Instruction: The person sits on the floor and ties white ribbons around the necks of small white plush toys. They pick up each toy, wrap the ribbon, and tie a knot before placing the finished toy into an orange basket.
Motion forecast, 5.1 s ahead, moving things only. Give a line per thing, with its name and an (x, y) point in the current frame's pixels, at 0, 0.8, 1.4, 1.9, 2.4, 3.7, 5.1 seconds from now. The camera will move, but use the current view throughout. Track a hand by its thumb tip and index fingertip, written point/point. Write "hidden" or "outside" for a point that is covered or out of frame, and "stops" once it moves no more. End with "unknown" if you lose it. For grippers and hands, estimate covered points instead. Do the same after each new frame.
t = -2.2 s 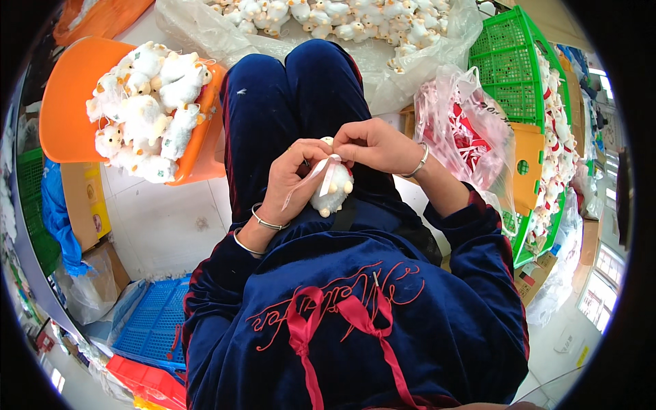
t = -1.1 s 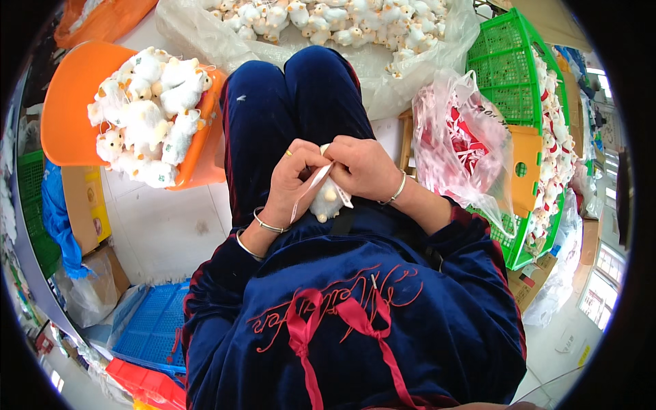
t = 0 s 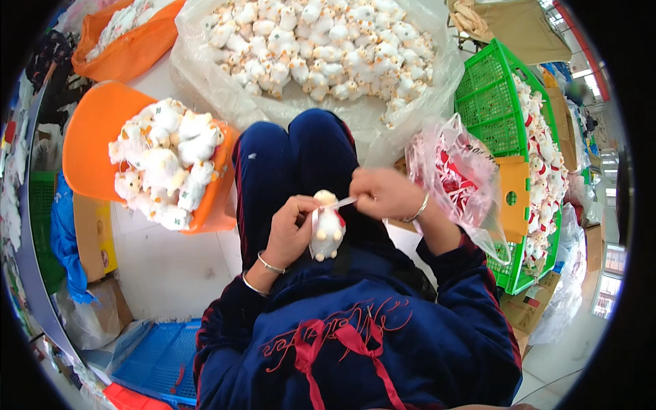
left hand: (318, 212)/(317, 207) (314, 219)/(315, 214) (298, 218)/(307, 228) (320, 223)/(326, 217) (324, 216)/(323, 214) (329, 218)/(330, 216) (335, 214)/(338, 213)
right hand: (362, 198)/(361, 197) (329, 205)/(331, 202) (331, 217)/(337, 213) (328, 218)/(331, 210) (329, 211)/(333, 214) (341, 210)/(342, 209) (350, 200)/(351, 201)

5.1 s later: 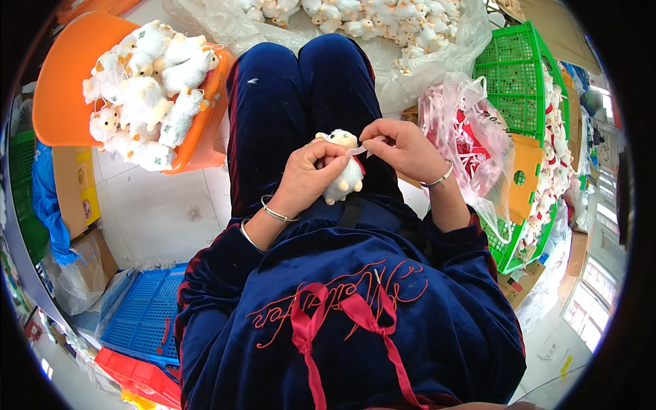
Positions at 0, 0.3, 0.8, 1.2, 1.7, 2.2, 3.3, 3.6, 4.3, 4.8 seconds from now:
white ribbon with red cape: (351, 153) (346, 153) (352, 161) (359, 156) (357, 157) (352, 161) (359, 159) (360, 155) (351, 171) (353, 165)
right hand: (364, 145)/(365, 145) (366, 143)/(371, 143) (339, 196)/(348, 193) (395, 142)/(389, 160) (364, 147)/(365, 158) (351, 163)/(359, 171) (363, 161)/(359, 156) (359, 167)/(354, 156) (353, 176)/(347, 169) (350, 181)/(354, 171)

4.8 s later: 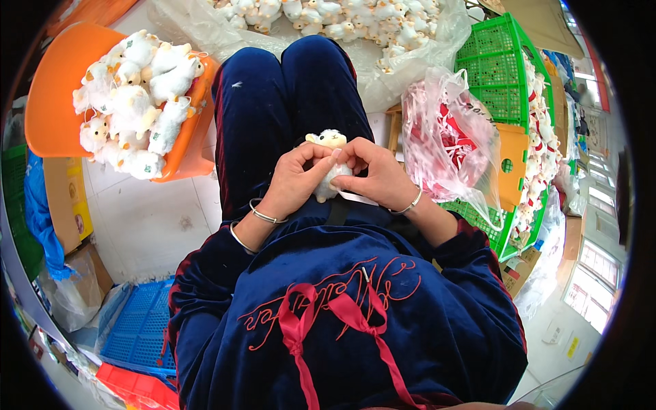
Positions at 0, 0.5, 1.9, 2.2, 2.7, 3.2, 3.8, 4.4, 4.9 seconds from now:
right hand: (337, 178)/(341, 168) (345, 148)/(351, 145) (343, 166)/(342, 163) (352, 157)/(348, 163) (345, 162)/(346, 157) (344, 158)/(344, 157) (343, 150)/(343, 155) stops

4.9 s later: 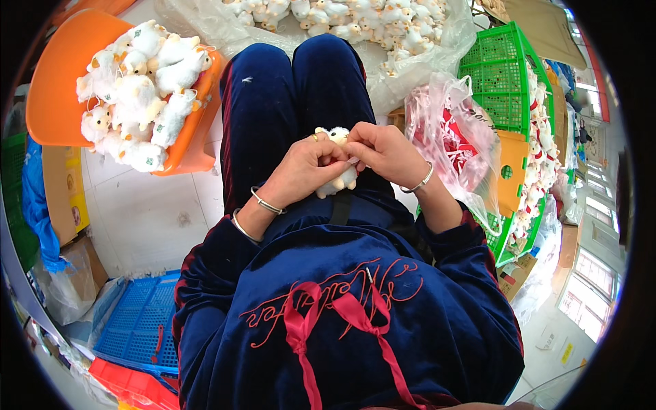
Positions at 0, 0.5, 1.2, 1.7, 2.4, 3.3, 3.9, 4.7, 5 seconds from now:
small white plush alpaca: (337, 170) (336, 170) (335, 169) (334, 168) (337, 166) (334, 164) (332, 157) (332, 161) (328, 163)
white ribbon with red cape: (352, 161) (341, 157) (342, 158) (342, 158) (342, 163) (340, 160) (336, 163) (334, 164) (327, 167)
left hand: (345, 165)/(340, 165) (342, 161)/(342, 160) (342, 157)/(340, 159) (339, 159)/(337, 158) (338, 161)/(338, 159) (327, 157)/(331, 152) (328, 184)/(332, 181) (333, 170)/(323, 176) (316, 157)/(318, 179)
right hand: (348, 147)/(350, 151) (345, 156)/(343, 153) (347, 163)/(351, 160) (347, 161)/(350, 155) (346, 164)/(349, 158) (376, 149)/(366, 154) (349, 191)/(351, 185) (343, 158)/(345, 164) (338, 165)/(343, 166)

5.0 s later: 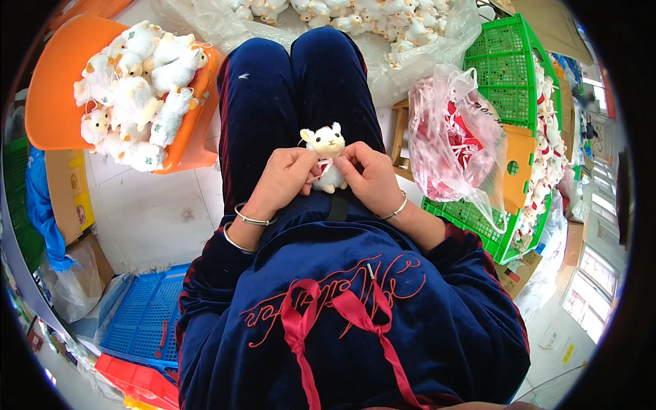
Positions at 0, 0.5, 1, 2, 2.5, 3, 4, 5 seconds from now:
small white plush alpaca: (327, 159) (326, 158) (327, 156) (330, 157) (317, 120) (315, 125) (312, 103) (321, 103)
white ribbon with red cape: (326, 163) (326, 161) (325, 156) (333, 165) (317, 134) (315, 138) (315, 112) (324, 116)
left hand: (315, 152)/(317, 175) (323, 151)/(319, 167) (315, 156)/(315, 154) (335, 172)/(319, 151) (319, 136)/(305, 110) (309, 144)/(295, 141) (317, 113)/(305, 113) (329, 120)/(314, 116)
right hand: (337, 161)/(343, 162) (332, 162)/(340, 162) (337, 158)/(343, 161) (344, 165)/(348, 165) (328, 126)/(332, 130) (324, 141)/(327, 139) (329, 132)/(325, 126) (337, 109)/(337, 115)

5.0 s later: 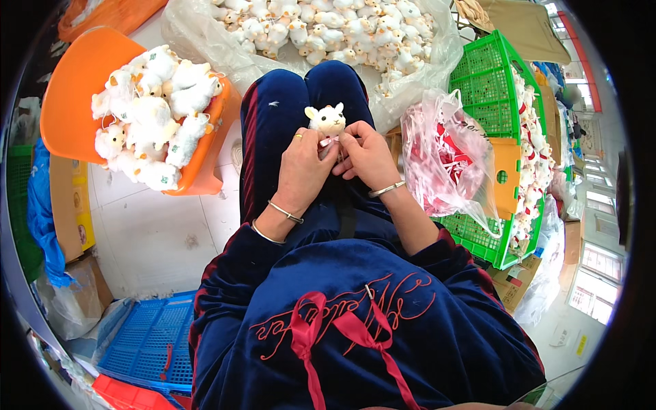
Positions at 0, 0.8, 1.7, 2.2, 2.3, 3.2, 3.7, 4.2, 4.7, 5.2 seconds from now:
small white plush alpaca: (327, 130) (322, 132) (318, 129) (315, 130) (316, 130) (406, 113) hidden hidden hidden hidden
white ribbon with red cape: (330, 141) (324, 137) (319, 130) (315, 135) (316, 135) (412, 115) hidden hidden hidden hidden
small white plush alpaca: (158, 175) (158, 175) (158, 175) (158, 175) (158, 175) (158, 175) (158, 175) (158, 175) (159, 176) (295, 209)
white ribbon with red cape: hidden hidden hidden hidden hidden hidden hidden hidden (462, 133) (429, 103)
left hand: (335, 144)/(321, 141) (317, 137)/(311, 143) (315, 133)/(308, 139) (316, 142)/(302, 142) (317, 142)/(299, 133) (315, 146)/(299, 104) (114, 148)/(98, 152) (121, 152)/(103, 159) (163, 169)/(141, 178) (291, 214)/(308, 182)
right hand: (342, 135)/(341, 140) (333, 132)/(337, 130) (331, 125)/(334, 124) (327, 128)/(331, 124) (335, 125)/(336, 122) (412, 127)/(404, 117) (456, 140)/(456, 140) (437, 152)/(443, 154) (486, 134)/(484, 141) (480, 101)/(469, 116)

